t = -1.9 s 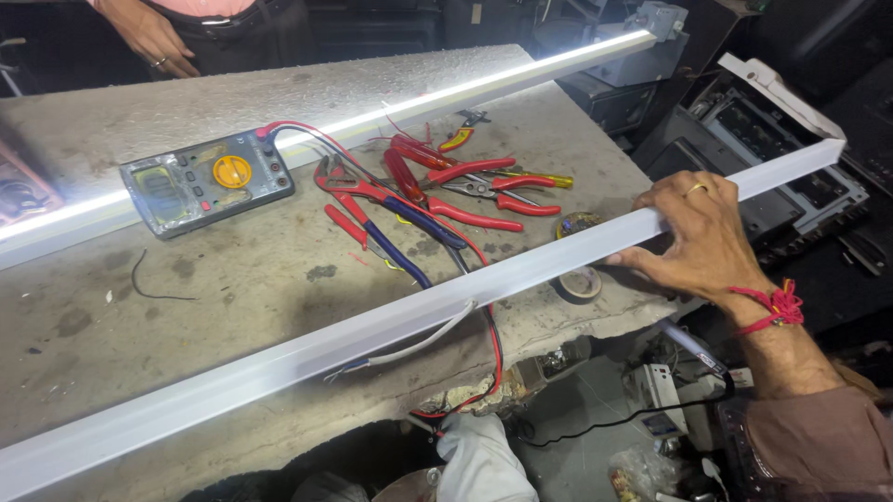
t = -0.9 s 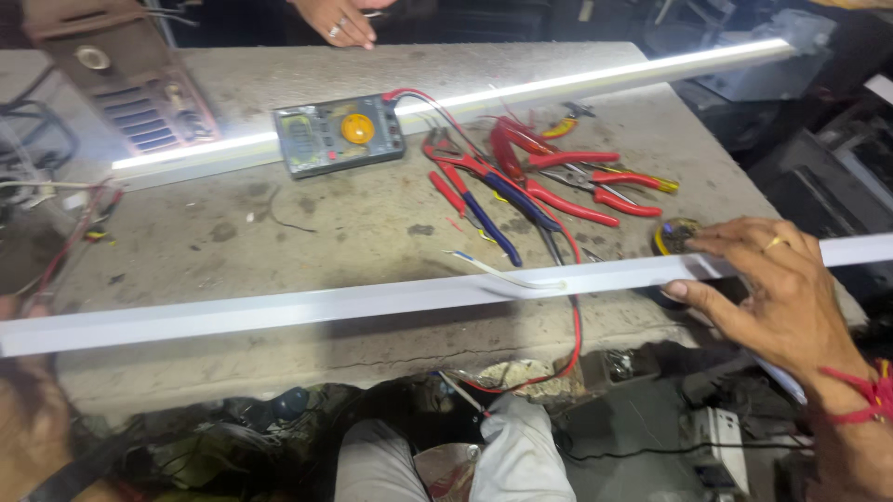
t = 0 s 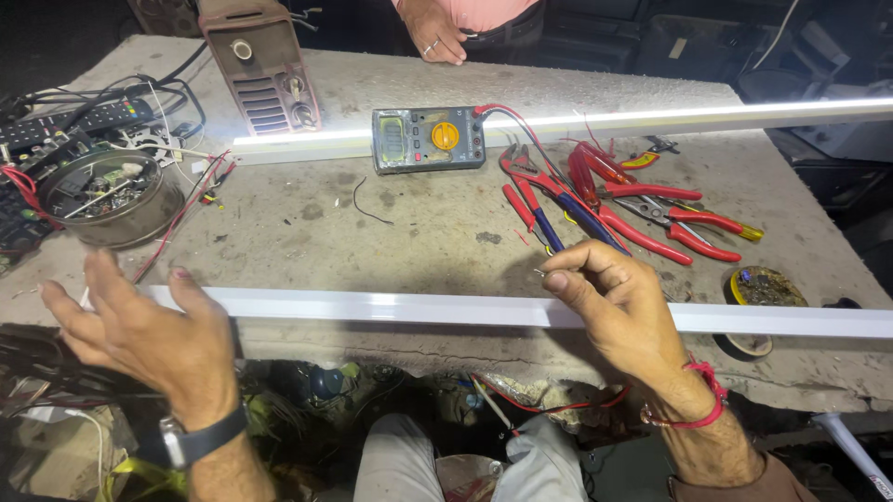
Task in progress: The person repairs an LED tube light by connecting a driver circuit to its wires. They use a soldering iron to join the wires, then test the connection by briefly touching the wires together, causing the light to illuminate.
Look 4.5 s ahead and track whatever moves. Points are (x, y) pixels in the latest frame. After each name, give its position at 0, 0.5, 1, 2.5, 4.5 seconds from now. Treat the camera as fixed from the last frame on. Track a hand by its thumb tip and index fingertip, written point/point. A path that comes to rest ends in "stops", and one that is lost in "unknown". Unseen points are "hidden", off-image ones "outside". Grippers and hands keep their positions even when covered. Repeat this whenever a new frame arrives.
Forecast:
white LED tube light with short lead: (530, 311) (530, 311) (530, 311) (461, 265) (344, 253)
left hand: (175, 278)/(104, 256) (535, 297)/(526, 265) (520, 305)/(534, 318) (484, 308)/(476, 309) (474, 273)/(463, 254)
right hand: (553, 279)/(546, 271) (560, 285)/(559, 278) (572, 318)/(564, 309) (587, 293)/(581, 254) unknown

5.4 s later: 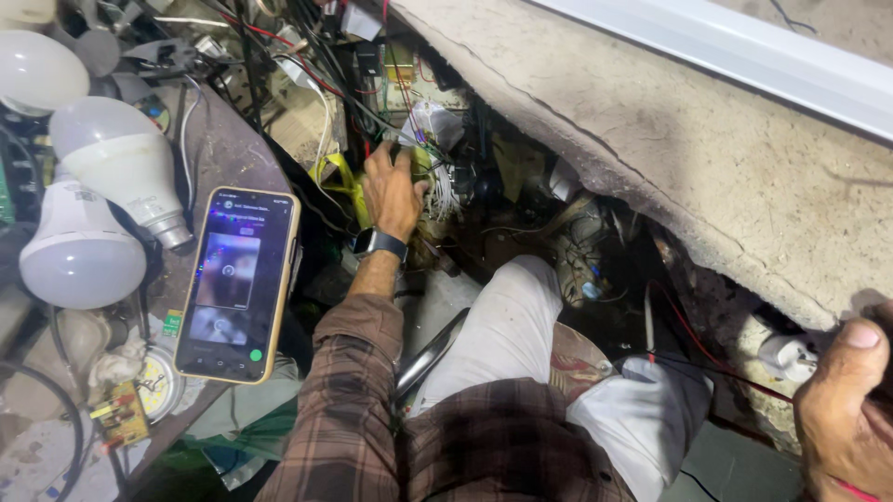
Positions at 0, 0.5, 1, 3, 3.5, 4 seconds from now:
green driver circuit board with red and black wires: hidden hidden hidden (493, 235) (471, 253) (522, 276)
power cable with two black wire ends: hidden hidden hidden hidden (489, 302) (507, 313)
left hand: (423, 182)/(407, 144) (318, 136)/(309, 110) (319, 112)/(292, 94) (502, 275)/(500, 259) (473, 293)/(469, 270) (510, 313)/(515, 289)

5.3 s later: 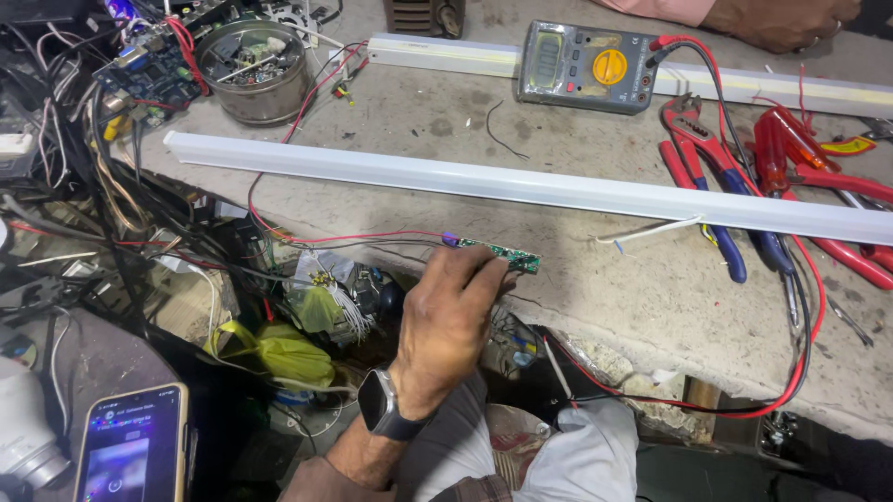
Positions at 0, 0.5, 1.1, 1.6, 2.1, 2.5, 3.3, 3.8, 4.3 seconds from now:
soldering iron with pale blue handle: hidden hidden outside outside (885, 447) (687, 367) (660, 374) (692, 367) (675, 364)
left hand: (504, 287)/(504, 261) (490, 288)/(507, 261) (483, 278)/(490, 276) (479, 286)/(494, 271) (502, 286)/(507, 264) (504, 285)/(504, 265) (503, 282)/(505, 262) (489, 280)/(499, 264) (497, 281)/(501, 268)

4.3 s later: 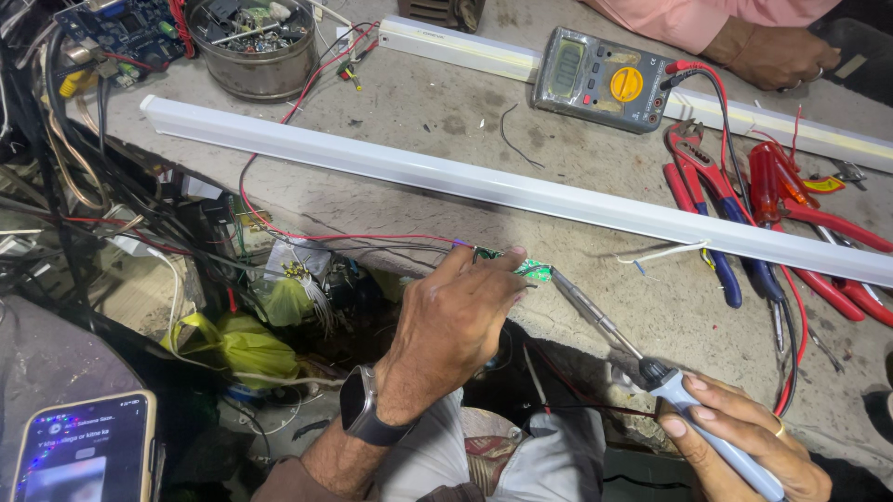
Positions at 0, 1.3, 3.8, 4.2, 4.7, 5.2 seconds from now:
soldering iron with pale blue handle: (670, 386) outside hidden hidden hidden hidden
power cable with two black wire ends: hidden (466, 406) (696, 342) (693, 350) (638, 350) (628, 348)
left hand: (511, 296)/(517, 283) (484, 427)/(476, 416) (169, 283)/(141, 268) (580, 377)/(562, 343) (609, 293)/(602, 278) (594, 279)/(597, 278)
right hand: (670, 421)/(688, 413) outside (682, 317)/(701, 322) (677, 330)/(692, 333) (666, 335)/(686, 315) (657, 321)/(667, 305)

